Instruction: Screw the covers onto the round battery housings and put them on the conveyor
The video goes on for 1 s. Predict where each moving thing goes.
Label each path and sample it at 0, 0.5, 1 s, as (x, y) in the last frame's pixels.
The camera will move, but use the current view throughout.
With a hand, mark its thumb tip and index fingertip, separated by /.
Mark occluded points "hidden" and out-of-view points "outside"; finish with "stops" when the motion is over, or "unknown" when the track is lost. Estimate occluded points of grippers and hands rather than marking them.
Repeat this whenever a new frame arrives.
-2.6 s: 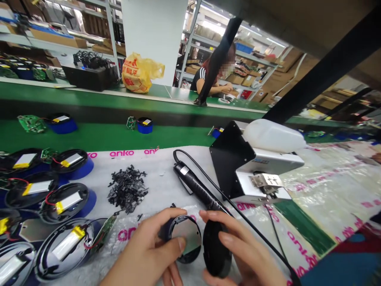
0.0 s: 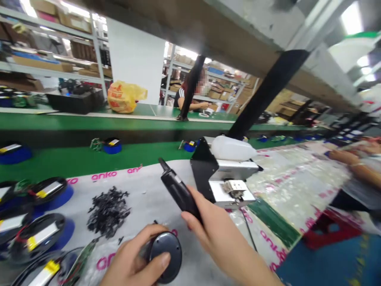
round blue battery housing: (160, 256) (164, 250) (167, 246)
round black cover: (165, 257) (169, 252) (172, 247)
black electric screwdriver: (183, 197) (337, 154) (259, 218)
right hand: (192, 209)/(191, 188) (347, 160)/(338, 145) (272, 213)/(256, 158)

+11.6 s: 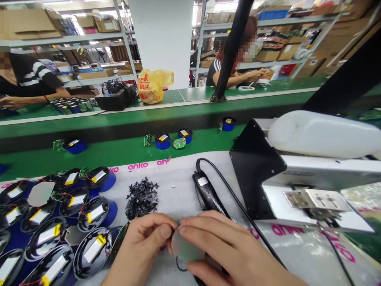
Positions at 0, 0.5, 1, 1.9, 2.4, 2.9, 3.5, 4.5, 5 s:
round blue battery housing: (193, 261) (192, 267) (192, 269) (207, 266) (207, 272) (203, 265) (208, 271) (204, 265) (205, 267)
round green circuit board: (188, 244) (185, 248) (185, 251) outside outside outside (206, 282) (211, 270) (210, 272)
left hand: (173, 226)/(177, 229) (174, 229)/(176, 237) (179, 229)/(178, 245) outside/(209, 247) (214, 270)/(211, 244) (211, 274)/(210, 249) outside/(210, 244) (216, 271)/(206, 240) unknown

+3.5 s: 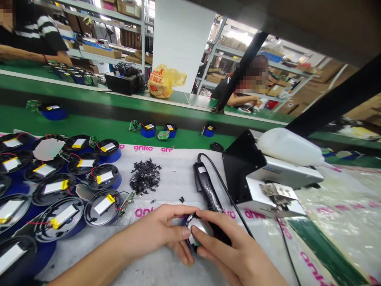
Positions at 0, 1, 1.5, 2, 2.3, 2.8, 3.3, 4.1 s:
round blue battery housing: (198, 232) (201, 231) (200, 232) (200, 233) (199, 233) (198, 235) (198, 234) (185, 234)
round black cover: hidden hidden (313, 199) (334, 263) (244, 247) (227, 253) (223, 250) (198, 238)
left hand: (201, 232)/(204, 213) (210, 226)/(198, 213) unknown
right hand: (208, 242)/(192, 230) (339, 201)/(332, 188) (329, 208)/(323, 197) (311, 266)/(332, 233) (248, 267)/(233, 273) (227, 262)/(223, 241) (220, 258)/(218, 227) (201, 260)/(187, 218)

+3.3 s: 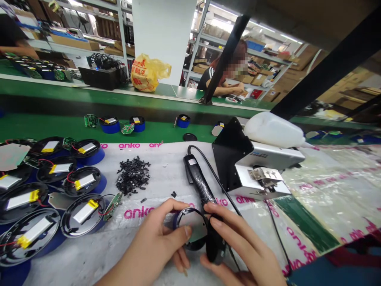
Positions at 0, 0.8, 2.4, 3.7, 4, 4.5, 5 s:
black electric screwdriver: (201, 189) (201, 189) hidden (323, 171) (317, 167) (322, 186) (328, 209)
round blue battery housing: (190, 228) (177, 230) (199, 214) stops
round black cover: (215, 241) (191, 232) (202, 213) (208, 214) stops
left hand: (198, 225)/(189, 211) (187, 231)/(198, 211) (216, 206)/(199, 196) (213, 209)/(215, 202) (214, 209)/(214, 202) (213, 210)/(215, 205) (214, 208)/(214, 202)
right hand: (213, 248)/(208, 219) (195, 254)/(178, 214) unknown

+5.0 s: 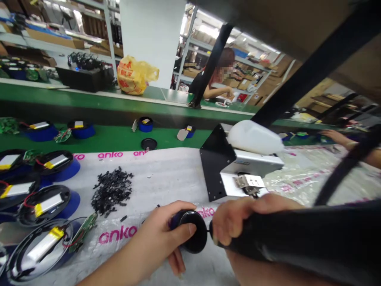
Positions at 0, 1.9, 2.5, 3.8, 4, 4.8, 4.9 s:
black electric screwdriver: (304, 237) (345, 173) outside hidden hidden (170, 173) (174, 178)
round blue battery housing: (186, 229) (186, 237) (191, 235) (144, 220) hidden hidden hidden
round black cover: (193, 232) (195, 239) (198, 238) (148, 216) hidden hidden hidden
round blue battery housing: (40, 131) (40, 131) (40, 131) (40, 131) (40, 131) (30, 106) (27, 100)
left hand: (198, 224)/(200, 215) (205, 271)/(205, 224) (201, 269)/(198, 215) (152, 220)/(158, 187) outside outside (10, 94)/(16, 69)

